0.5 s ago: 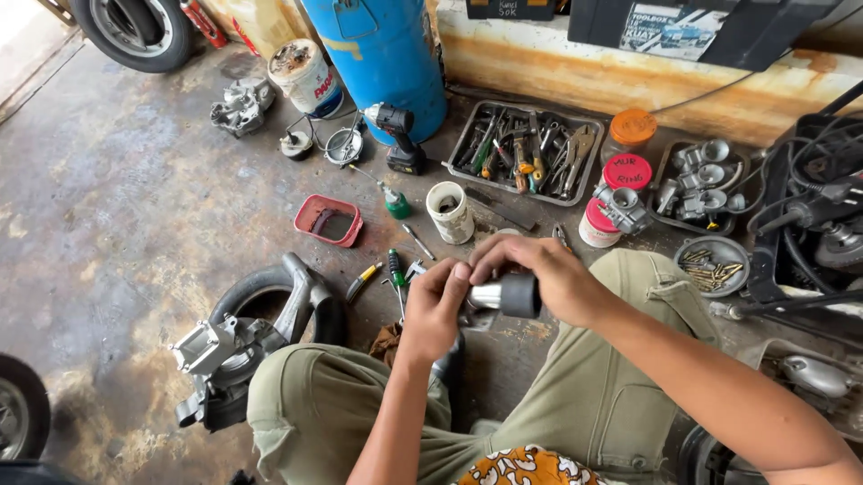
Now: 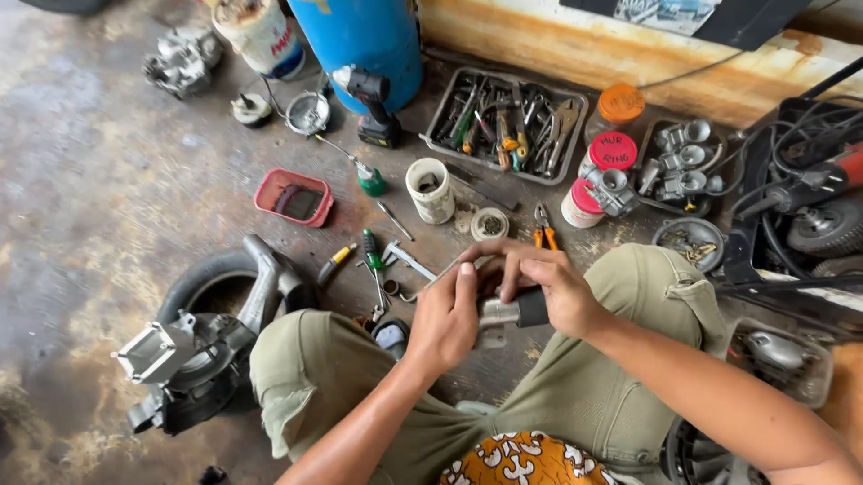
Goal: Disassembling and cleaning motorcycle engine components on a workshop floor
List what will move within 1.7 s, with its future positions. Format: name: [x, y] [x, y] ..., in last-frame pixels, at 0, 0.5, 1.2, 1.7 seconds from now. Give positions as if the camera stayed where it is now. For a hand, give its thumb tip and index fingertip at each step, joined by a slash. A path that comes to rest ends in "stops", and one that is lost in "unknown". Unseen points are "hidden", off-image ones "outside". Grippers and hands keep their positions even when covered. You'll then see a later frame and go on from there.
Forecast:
metal intake pipe with black rubber sleeve: [516, 311] [520, 315] [478, 301] [472, 316]
left hand: [466, 267]/[486, 284] [488, 284]/[496, 292] [479, 261]/[508, 268] [483, 262]/[467, 283]
right hand: [529, 263]/[507, 301] [521, 291]/[499, 306] [514, 319]/[468, 272] [489, 348]/[478, 303]

